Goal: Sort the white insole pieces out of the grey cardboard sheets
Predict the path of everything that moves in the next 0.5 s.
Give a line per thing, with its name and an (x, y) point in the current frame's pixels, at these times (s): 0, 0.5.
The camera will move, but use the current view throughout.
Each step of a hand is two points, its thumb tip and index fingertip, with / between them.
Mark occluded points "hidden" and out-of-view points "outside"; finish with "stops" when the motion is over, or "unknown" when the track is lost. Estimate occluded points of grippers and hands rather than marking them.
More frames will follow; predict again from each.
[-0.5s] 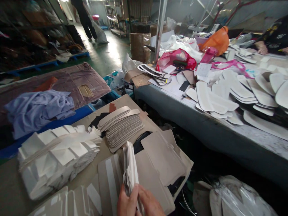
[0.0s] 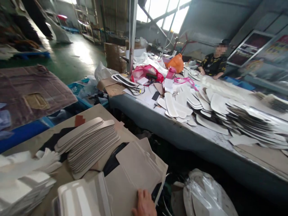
grey cardboard sheet: (122, 191) (118, 213)
right hand: (139, 211)/(137, 192) (130, 207)/(134, 191)

